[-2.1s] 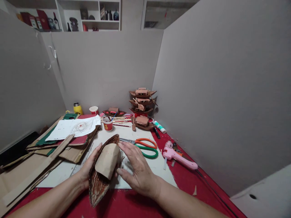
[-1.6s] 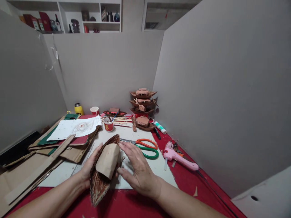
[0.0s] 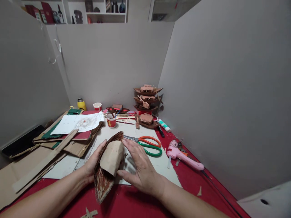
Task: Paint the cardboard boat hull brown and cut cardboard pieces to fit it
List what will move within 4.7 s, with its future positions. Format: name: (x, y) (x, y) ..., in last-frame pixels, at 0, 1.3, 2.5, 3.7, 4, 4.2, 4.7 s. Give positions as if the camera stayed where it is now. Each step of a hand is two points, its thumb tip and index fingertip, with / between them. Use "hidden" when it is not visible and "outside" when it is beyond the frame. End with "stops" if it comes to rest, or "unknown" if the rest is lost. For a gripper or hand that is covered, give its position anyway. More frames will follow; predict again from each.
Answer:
brown painted cardboard boat hull: (106, 170) (109, 172) (109, 164) (108, 174) (103, 158) (101, 151) (104, 146)
curved corrugated cardboard piece: (112, 157) (115, 161) (123, 149) (136, 162) (143, 150) (145, 138) (139, 146)
left hand: (109, 141)/(118, 145) (110, 143)/(118, 142) (110, 142)/(119, 146) (113, 148)/(125, 160) (104, 138)/(115, 143) (103, 137)/(108, 139) (103, 135)/(100, 127)
right hand: (119, 172)/(122, 142) (115, 185)/(121, 143) (132, 139)/(130, 135) (130, 151)/(124, 148) (147, 144)/(141, 142) (150, 133)/(145, 131) (146, 140)/(139, 141)

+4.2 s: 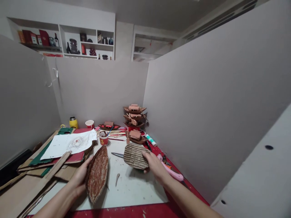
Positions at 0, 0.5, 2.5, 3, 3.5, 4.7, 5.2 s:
brown painted cardboard boat hull: (97, 173) (102, 167) (100, 161) stops
curved corrugated cardboard piece: (136, 156) (132, 165) (99, 149) (109, 146) (113, 150) (119, 156) (115, 157)
scissors with orange and green handles: (123, 156) (123, 156) (141, 157) (139, 163) (136, 169) (140, 169) (140, 171)
left hand: (98, 158)/(103, 160) (100, 157)/(96, 148) (93, 141)/(93, 137) (105, 138)/(105, 135) (111, 143)/(110, 142) (116, 147)/(115, 150) (115, 144)/(115, 147)
right hand: (140, 152)/(136, 150) (137, 159)/(131, 159) (135, 171)/(133, 165) unknown

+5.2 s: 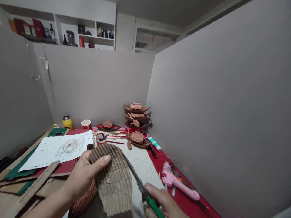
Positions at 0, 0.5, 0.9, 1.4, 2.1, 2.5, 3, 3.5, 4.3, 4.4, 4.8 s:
curved corrugated cardboard piece: (112, 178) (117, 185) (114, 167) (129, 184) (115, 179) (112, 179) (111, 180) (109, 184) (113, 196) (113, 197) (115, 205)
scissors with orange and green handles: (145, 191) (145, 192) (154, 182) (165, 182) (156, 185) (146, 189) (146, 193) (145, 199) (143, 200) (143, 200) (143, 205)
left hand: (112, 158)/(112, 161) (117, 164)/(117, 169) (106, 149)/(109, 150) (122, 169)/(120, 163) (106, 177)/(111, 162) (100, 182)/(109, 166) (99, 182)/(108, 166) (97, 182)/(105, 167) (105, 189)/(113, 189) (106, 190)/(113, 193) (108, 193)/(105, 202)

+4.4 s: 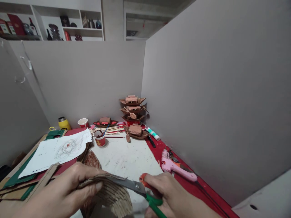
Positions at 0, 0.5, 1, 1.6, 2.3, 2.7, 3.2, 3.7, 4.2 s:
curved corrugated cardboard piece: (111, 194) (114, 200) (119, 205) (128, 177) (110, 163) (107, 160) (111, 162) (113, 166) (116, 175)
scissors with orange and green handles: (143, 191) (143, 195) (143, 194) (161, 172) (155, 171) (144, 178) (143, 179) (144, 181) (146, 182)
left hand: (103, 188)/(111, 189) (106, 190)/(104, 199) (115, 198)/(105, 211) (121, 168)/(122, 157) (105, 154)/(109, 152) (99, 151)/(103, 146) (105, 155)/(107, 149) (107, 158)/(109, 155) (111, 160)/(113, 158)
right hand: outside/(152, 198) outside/(152, 201) outside/(156, 200) (151, 188)/(142, 177) (149, 189)/(142, 182) (143, 212)/(139, 189) (149, 208)/(143, 195) (144, 203)/(145, 195) (142, 201)/(149, 198)

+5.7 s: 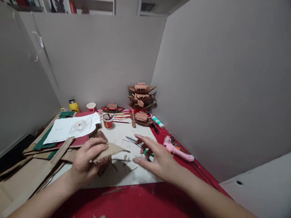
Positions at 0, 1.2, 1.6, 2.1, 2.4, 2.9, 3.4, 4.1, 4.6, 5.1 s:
brown painted cardboard boat hull: (103, 159) (132, 169) (134, 172) (134, 171) (130, 157) (130, 156) (132, 157) (129, 158) (130, 158) (133, 160)
curved corrugated cardboard piece: (109, 151) (144, 149) (133, 159) (133, 160) (134, 162) (135, 162) (138, 158) (133, 159) (133, 161) (137, 160)
left hand: (102, 154)/(110, 149) (131, 177)/(137, 175) (126, 149)/(120, 149) (129, 162)/(127, 153) (126, 164)/(128, 153) (128, 165)/(129, 154) (120, 158)/(125, 160) (121, 168)/(126, 163) (123, 167)/(127, 156) (131, 165)/(132, 146)
right hand: (135, 156)/(133, 138) (147, 153)/(147, 156) (143, 157)/(136, 158) (142, 157)/(135, 156) (142, 159)/(134, 156) (137, 176)/(130, 148) (138, 165)/(132, 147) (136, 170)/(130, 150) (136, 173)/(130, 152) (138, 174)/(134, 148)

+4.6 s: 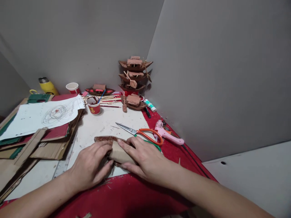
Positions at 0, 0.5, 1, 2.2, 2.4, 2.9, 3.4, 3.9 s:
brown painted cardboard boat hull: (117, 150) (121, 151) (117, 157) (126, 163) (126, 162) (129, 166) (129, 168) (125, 167)
curved corrugated cardboard piece: (121, 153) (125, 151) (128, 156) (131, 167) (132, 166) (131, 162) (130, 163) (127, 165)
left hand: (109, 161)/(114, 149) (119, 157)/(121, 135) (110, 161)/(126, 139) unknown
right hand: (124, 165)/(118, 142) (127, 166)/(123, 137) (134, 174)/(124, 138) (138, 159)/(135, 163) (137, 160)/(135, 165) (139, 159)/(140, 164) (140, 159)/(139, 164) (138, 161)/(138, 163)

